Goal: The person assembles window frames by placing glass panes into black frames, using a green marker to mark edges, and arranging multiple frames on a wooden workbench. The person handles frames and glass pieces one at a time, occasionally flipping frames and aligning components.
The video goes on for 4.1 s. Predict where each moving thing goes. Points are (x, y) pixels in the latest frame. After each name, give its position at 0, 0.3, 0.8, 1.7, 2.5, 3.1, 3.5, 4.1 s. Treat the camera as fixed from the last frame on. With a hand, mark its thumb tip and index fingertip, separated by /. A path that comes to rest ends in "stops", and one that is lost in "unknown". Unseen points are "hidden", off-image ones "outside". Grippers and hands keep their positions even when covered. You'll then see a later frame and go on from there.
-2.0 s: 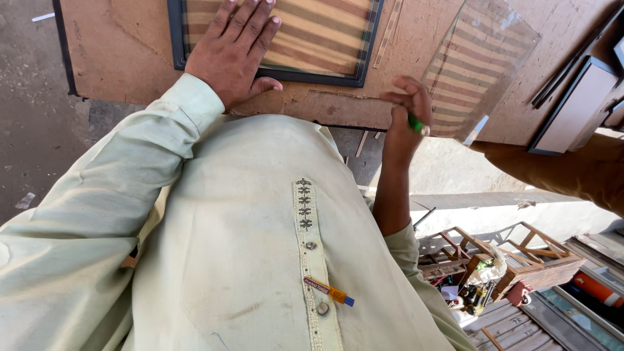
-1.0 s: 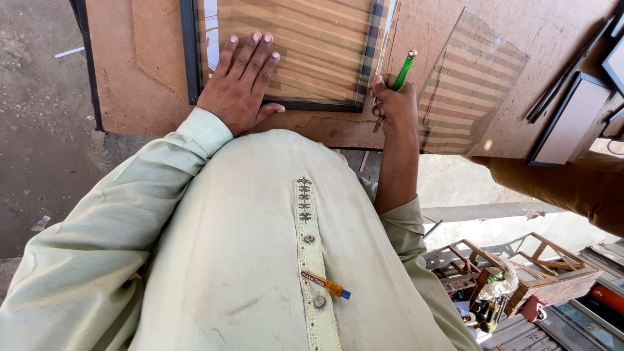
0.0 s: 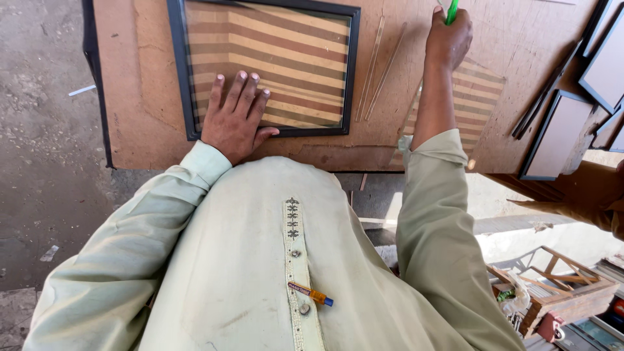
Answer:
green glass cutter: (452, 12) outside outside (467, 59) (395, 98) (377, 98) (369, 98) (390, 82)
rectangular glass pane: hidden outside outside (339, 94) (294, 77) (290, 66) (283, 63) (281, 63)
left hand: (278, 134)/(263, 95) (274, 123)/(264, 84) (275, 117)/(262, 79) (241, 70)/(275, 36) (273, 168)/(278, 152) (217, 141)/(214, 142) (193, 110)/(175, 109) (196, 109)/(177, 99)
right hand: (439, 3)/(446, 15) outside outside (441, 61)/(428, 62) (373, 91)/(367, 94) (353, 100)/(350, 100) (345, 101)/(345, 101) (378, 83)/(379, 91)

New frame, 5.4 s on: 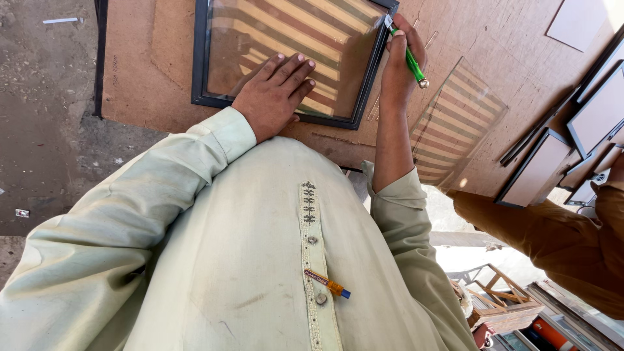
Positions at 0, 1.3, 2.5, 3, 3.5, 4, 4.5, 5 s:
green glass cutter: (409, 59) (407, 62) (378, 141) (366, 165) (375, 102) (393, 110) (408, 107) (398, 90)
rectangular glass pane: (293, 49) (293, 49) (293, 49) (293, 49) (292, 65) (297, 57) (285, 65) (287, 67)
left hand: (298, 121)/(311, 81) (297, 115)/(309, 80) (295, 116)/(309, 82) (295, 114)/(309, 80) (302, 125)/(318, 83) (295, 136)/(321, 96) (296, 140)/(305, 96) (290, 121)/(293, 94)
right hand: (403, 32)/(399, 14) (397, 39)/(392, 21) (371, 122)/(367, 103) (359, 142)/(357, 130) (363, 102)/(373, 107) (371, 108)/(370, 115) (388, 105)/(403, 115) (384, 100)/(389, 107)

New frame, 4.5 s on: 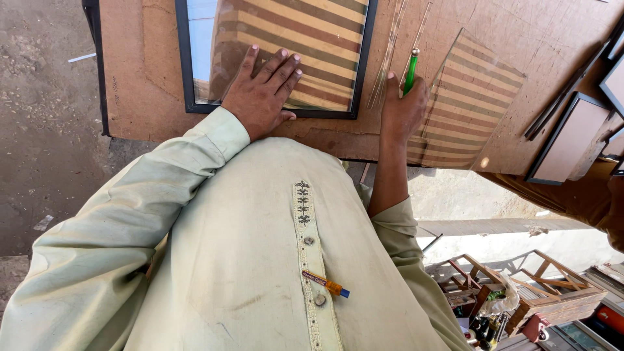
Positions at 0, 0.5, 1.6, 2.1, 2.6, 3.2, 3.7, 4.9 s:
green glass cutter: (410, 74) (397, 57) (369, 216) (328, 238) (337, 213) (355, 166) (333, 72) (375, 105)
black picture frame: (275, 46) (275, 46) (275, 46) (275, 46) (275, 46) (275, 46) (276, 35) (309, 58)
rectangular glass pane: (276, 44) (278, 44) (278, 44) (278, 44) (278, 44) (278, 44) (278, 36) (311, 58)
thin glass strips: (392, 51) (398, 31) (375, 207) (336, 239) hidden hidden hidden hidden
left hand: (296, 119)/(299, 72) (285, 96)/(283, 67) (297, 198)/(300, 207) (264, 219)/(261, 199) (258, 223)/(259, 211) (195, 92)/(185, 81) (210, 61)/(179, 31) (229, 94)/(226, 51)
right hand: (389, 74)/(406, 83) (384, 70)/(390, 76) (359, 221)/(357, 220) (318, 235)/(318, 236) (364, 129)/(356, 130) (346, 164)/(338, 164) (330, 82)/(351, 72) (358, 109)/(363, 113)

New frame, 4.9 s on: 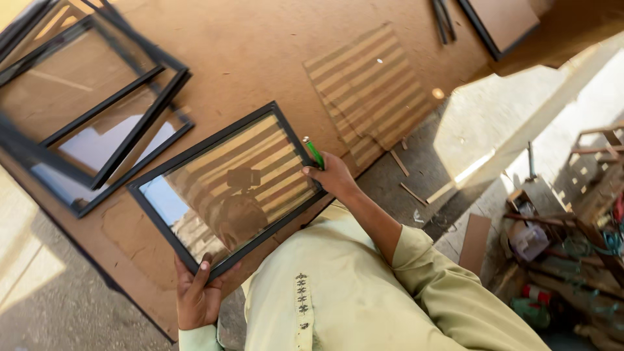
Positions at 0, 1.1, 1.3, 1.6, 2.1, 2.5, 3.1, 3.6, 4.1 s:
green glass cutter: (315, 154) (524, 63) (536, 38) (531, 2) outside outside outside outside outside
black picture frame: (231, 189) (467, 26) (475, 9) outside outside (342, 6) (320, 4) outside outside
rectangular glass pane: (231, 189) (480, 18) (488, 0) outside outside outside outside outside outside
left hand: (207, 265)/(185, 240) (417, 46)/(409, 25) (421, 29)/(415, 17) (418, 10)/outside (393, 32)/(382, 22) (321, 60)/(306, 46) (304, 57)/(293, 45) (304, 53)/(293, 41) (282, 9)/(290, 16)
right hand: (305, 170)/(315, 166) (501, 68)/(500, 69) (515, 44)/(515, 44) (512, 11)/(512, 12) outside outside/(393, 2) outside outside outside

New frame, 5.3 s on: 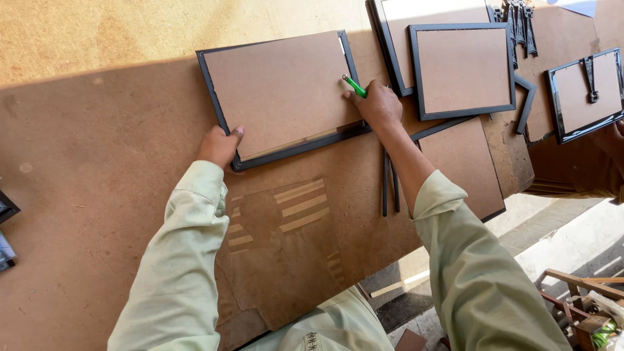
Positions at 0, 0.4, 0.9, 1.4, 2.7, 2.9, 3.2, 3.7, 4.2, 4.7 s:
green glass cutter: (356, 88) (358, 89) (411, 116) (384, 244) (375, 240) (394, 276) (401, 301) (391, 301) (382, 306) (409, 333)
black picture frame: (285, 98) (285, 97) (303, 92) stops
brown backing board: (280, 94) (284, 97) (304, 92) stops
glass pane with slanted edge: (281, 252) (281, 252) (281, 252) (281, 252) (296, 213) (300, 242) (279, 258) (269, 261) (268, 261) (296, 270)
black picture frame: hidden hidden hidden hidden outside outside outside outside outside (93, 323)
black picture frame: hidden hidden hidden hidden outside outside outside outside outside (103, 318)
left hand: (240, 129)/(234, 138) (246, 133)/(229, 154) (271, 128)/(244, 144) outside outside outside outside outside outside outside/(83, 349)
right hand: (344, 95)/(369, 97) (351, 103)/(372, 97) (399, 119)/(400, 117) (370, 241)/(366, 237) (364, 244)/(368, 245) (381, 261)/(379, 267) (380, 280)/(376, 281) (368, 282)/(366, 275) (363, 287)/(358, 279) (390, 308)/(386, 293)

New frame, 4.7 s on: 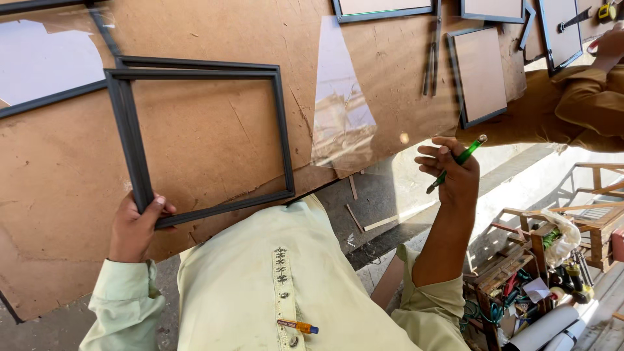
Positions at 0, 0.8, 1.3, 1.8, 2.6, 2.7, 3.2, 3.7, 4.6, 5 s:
green glass cutter: (457, 164) (370, 163) (397, 162) (393, 167) (396, 173) (395, 174) (358, 131) (289, 85) (300, 105) (295, 116)
glass pane with slanted edge: (388, 93) (291, 101) (317, 81) (324, 91) (330, 82) (329, 77) (259, 13) outside (164, 45) (157, 70)
black picture frame: (201, 146) (209, 129) (3, 54) (62, 10) (199, 41) stops
black picture frame: outside outside outside outside outside outside outside outside (141, 41) (146, 67)
left hand: (159, 198)/(159, 197) (145, 185)/(141, 184) outside (40, 84)/(50, 86) outside outside outside outside (38, 175)/(51, 139) (46, 185)/(60, 150)
right hand: (444, 146)/(437, 140) (359, 150)/(352, 145) (391, 146)/(383, 138) (388, 148)/(382, 141) (393, 154)/(385, 146) (392, 155)/(383, 147) (350, 113)/(342, 105) (265, 68)/(255, 59) (275, 89)/(266, 84) (272, 100)/(264, 96)

